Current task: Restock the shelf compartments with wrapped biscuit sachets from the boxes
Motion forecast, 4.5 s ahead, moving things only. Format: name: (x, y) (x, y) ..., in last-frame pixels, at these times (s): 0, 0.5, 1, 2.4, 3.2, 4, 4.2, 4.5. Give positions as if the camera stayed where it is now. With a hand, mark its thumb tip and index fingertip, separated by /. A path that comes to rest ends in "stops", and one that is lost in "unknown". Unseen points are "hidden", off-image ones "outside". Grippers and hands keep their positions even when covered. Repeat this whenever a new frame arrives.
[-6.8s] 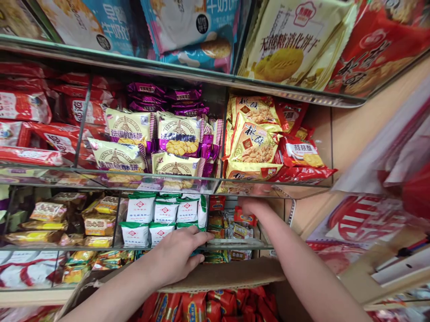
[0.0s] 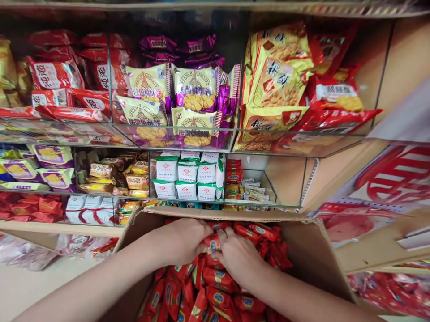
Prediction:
red biscuit sachet: (214, 244) (230, 231) (245, 182) (233, 173) (232, 179) stops
red biscuit sachet: hidden hidden hidden hidden hidden (247, 250) (242, 239) (231, 218)
left hand: (208, 247)/(210, 245) (231, 251)/(231, 232) (223, 190)/(226, 175) (228, 203)/(229, 204) (227, 209)/(230, 207) (228, 208)/(231, 205) (231, 211)/(240, 196) (233, 212)/(238, 207)
right hand: (218, 253)/(219, 241) (231, 242)/(238, 232) (251, 183)/(253, 181) (227, 182)/(230, 179) (244, 227)/(246, 234) (261, 253)/(244, 247) (251, 244)/(239, 214) (233, 227)/(231, 200)

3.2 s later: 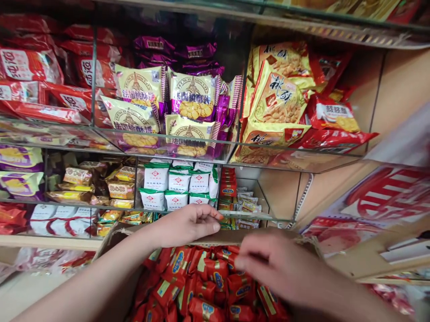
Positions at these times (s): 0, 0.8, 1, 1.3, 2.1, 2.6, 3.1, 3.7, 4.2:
red biscuit sachet: hidden (241, 273) (239, 266) (227, 239) (226, 194) (224, 192) (226, 192) (228, 196) (228, 196)
left hand: (222, 226)/(224, 223) (223, 226)/(226, 221) (227, 232)/(237, 213) (229, 233)/(234, 225) (224, 235)/(227, 231) (227, 239)/(230, 234) (228, 239)/(230, 235) (227, 238)/(229, 232) (224, 238)/(229, 228)
right hand: (240, 247)/(241, 254) (257, 277)/(239, 269) (249, 271)/(236, 235) (229, 249)/(227, 216) (228, 193)/(228, 188) (225, 200)/(227, 183) (223, 203)/(229, 174) (252, 277)/(251, 280) (264, 280)/(243, 257)

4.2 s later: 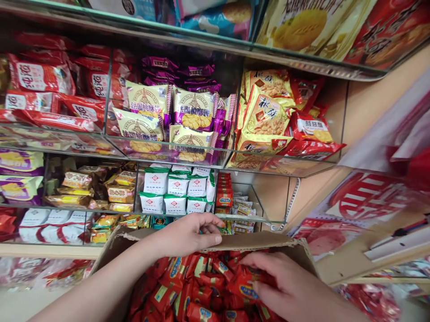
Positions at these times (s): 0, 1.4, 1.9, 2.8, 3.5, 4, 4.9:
red biscuit sachet: (246, 285) (223, 203) (221, 200) (223, 208) (223, 208) hidden hidden
red biscuit sachet: hidden hidden hidden hidden (221, 268) (226, 234) (223, 204)
left hand: (221, 237)/(225, 229) (220, 230)/(221, 228) (221, 233)/(222, 231) (222, 236)/(225, 231) (225, 255)/(228, 247) (220, 230)/(219, 219) (222, 233)/(221, 231)
right hand: (258, 276)/(238, 256) (226, 207)/(228, 191) (222, 207)/(226, 192) (233, 292)/(235, 294) (229, 275)/(224, 255) (230, 229)/(227, 212) (222, 216)/(226, 200)

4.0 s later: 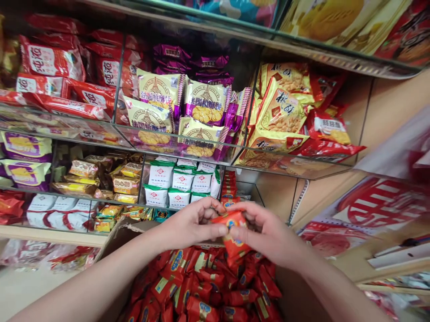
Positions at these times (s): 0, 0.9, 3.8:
red biscuit sachet: (233, 233) (227, 202) (230, 207)
left hand: (227, 228)/(225, 216) (228, 231)/(226, 229) (226, 238)/(228, 234)
right hand: (237, 227)/(234, 210) (226, 214)/(230, 198) unknown

